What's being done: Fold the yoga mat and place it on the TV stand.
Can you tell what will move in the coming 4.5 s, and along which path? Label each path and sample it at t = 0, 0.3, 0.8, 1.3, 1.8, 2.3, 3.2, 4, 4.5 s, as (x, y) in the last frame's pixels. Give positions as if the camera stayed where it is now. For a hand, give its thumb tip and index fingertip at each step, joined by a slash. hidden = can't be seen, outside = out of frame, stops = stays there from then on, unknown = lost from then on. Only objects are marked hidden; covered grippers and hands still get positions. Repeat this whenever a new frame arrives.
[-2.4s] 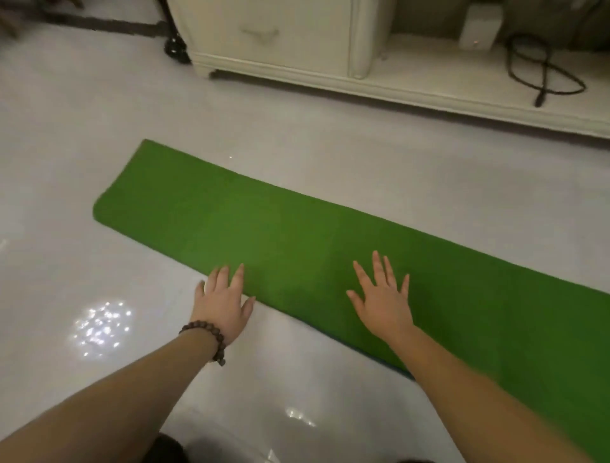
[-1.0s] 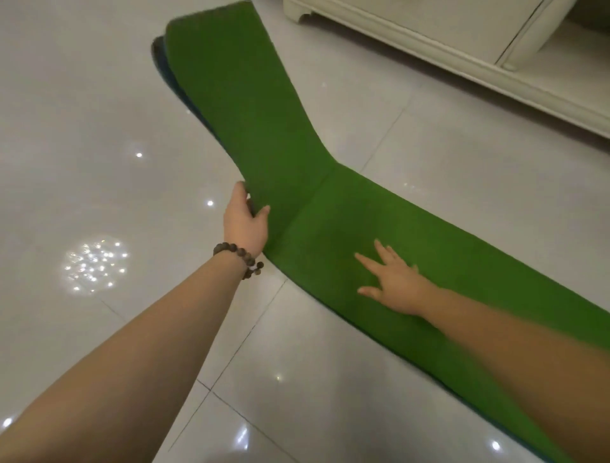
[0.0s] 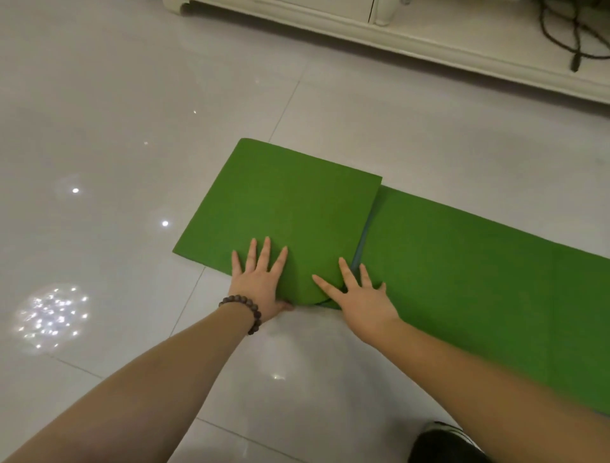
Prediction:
green yoga mat: (400, 253) (406, 252) (529, 220) outside outside (518, 192) (544, 303) (532, 300) (534, 298)
left hand: (298, 303)/(284, 244) (293, 274)/(289, 232) (417, 241)/(432, 185) outside outside (410, 234)/(460, 152) (425, 286)/(388, 240) (502, 374)/(513, 309) (514, 350)/(538, 302)
right hand: (352, 303)/(317, 270) (384, 296)/(357, 249) (537, 231)/(573, 169) outside outside (577, 174)/outside (547, 348)/(593, 331) (542, 384)/(578, 334) (572, 393)/outside

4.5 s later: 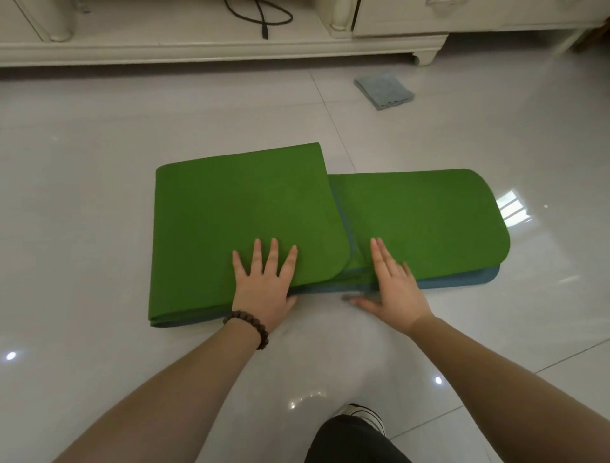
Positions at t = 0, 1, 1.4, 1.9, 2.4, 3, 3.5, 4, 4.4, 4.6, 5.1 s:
green yoga mat: (310, 234) (268, 160) (182, 181) (193, 245) (221, 226) (240, 257) (237, 262) stops
left hand: (300, 289)/(293, 240) (274, 152)/(231, 63) (181, 127)/(137, 0) (146, 211)/(136, 159) (181, 307)/(182, 256) (183, 242)/(151, 213) (204, 203)/(184, 171) (215, 211)/(199, 183) (200, 227)/(180, 195) (186, 259)/(161, 225) (187, 261)/(157, 228)
right hand: (351, 296)/(374, 240) (275, 154)/outside (284, 70)/outside (276, 203)/(268, 151) (321, 279)/(307, 231) (284, 225)/(306, 192) (239, 195)/(245, 161) (266, 198)/(276, 175) (283, 227)/(295, 196) (288, 245)/(305, 213) (288, 244)/(302, 210)

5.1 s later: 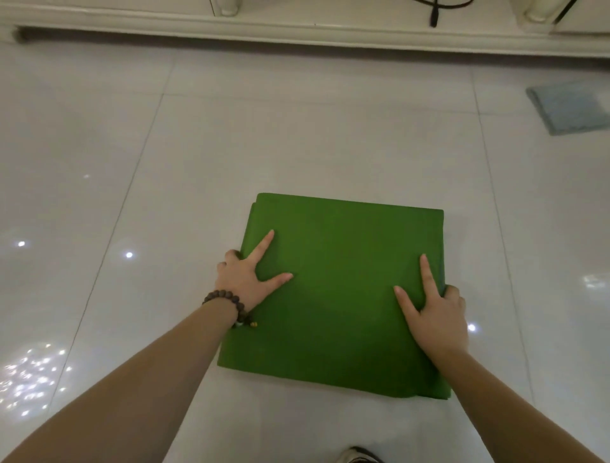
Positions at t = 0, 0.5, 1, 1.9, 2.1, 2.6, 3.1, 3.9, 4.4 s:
green yoga mat: (341, 294) (370, 298) hidden hidden hidden hidden hidden outside outside
left hand: (292, 273)/(273, 230) (308, 283)/(272, 224) unknown
right hand: (398, 288)/(426, 254) (442, 281)/(479, 235) unknown

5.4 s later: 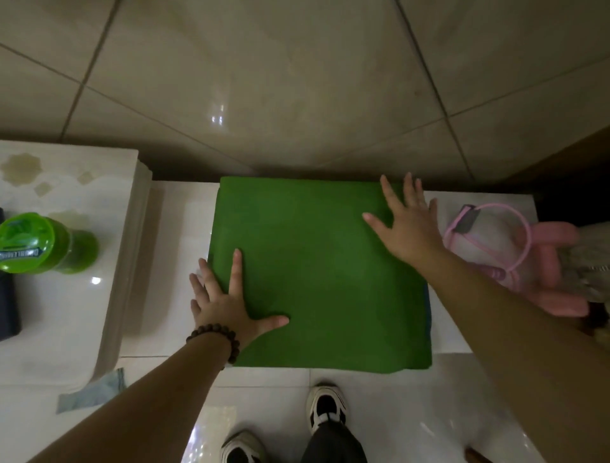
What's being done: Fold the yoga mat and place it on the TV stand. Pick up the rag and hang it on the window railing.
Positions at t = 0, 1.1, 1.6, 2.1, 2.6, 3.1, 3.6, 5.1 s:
green yoga mat: (322, 273) (325, 256) stops
grey rag: (92, 392) (92, 392) (92, 392) (92, 392) (92, 392) (92, 392) (75, 388) hidden
left hand: (291, 314)/(232, 248) (241, 383)/(151, 277) unknown
right hand: (365, 212)/(385, 177) (402, 352)/(409, 247) unknown

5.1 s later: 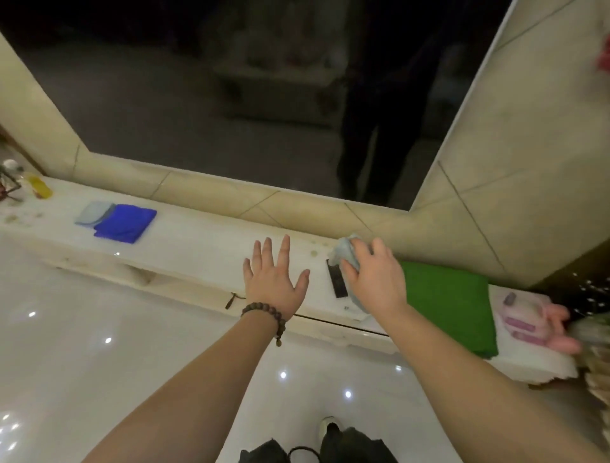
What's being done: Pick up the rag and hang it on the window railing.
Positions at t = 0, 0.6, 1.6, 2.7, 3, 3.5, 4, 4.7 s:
grey rag: (348, 263) outside hidden hidden hidden hidden hidden hidden
left hand: (305, 265)/(283, 233) (494, 430)/(499, 366) unknown
right hand: (347, 264)/(354, 245) outside unknown

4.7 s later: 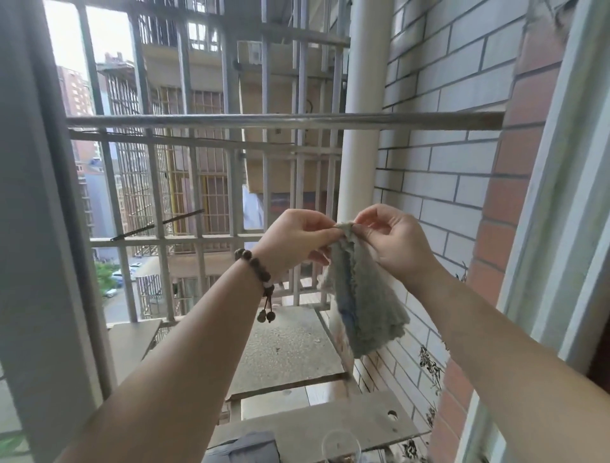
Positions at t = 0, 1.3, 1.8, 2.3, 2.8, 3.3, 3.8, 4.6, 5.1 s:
grey rag: (362, 291) (346, 307) (343, 277) (375, 264) (345, 210) (331, 158) stops
left hand: (341, 235)/(341, 238) (348, 215)/(343, 220) (359, 210)/(356, 205) (315, 184)/(304, 200) (261, 139)/(262, 146) (248, 59)/(255, 91) (261, 87)/(266, 80) (283, 101)/(280, 111) (281, 109)/(283, 109)
right hand: (350, 226)/(352, 227) (357, 210)/(349, 213) (369, 204)/(364, 211) (365, 164)/(377, 174) (457, 130)/(440, 143) (431, 71)/(414, 70) (374, 92)/(381, 88) (378, 108)/(381, 109) (374, 112)/(378, 114)

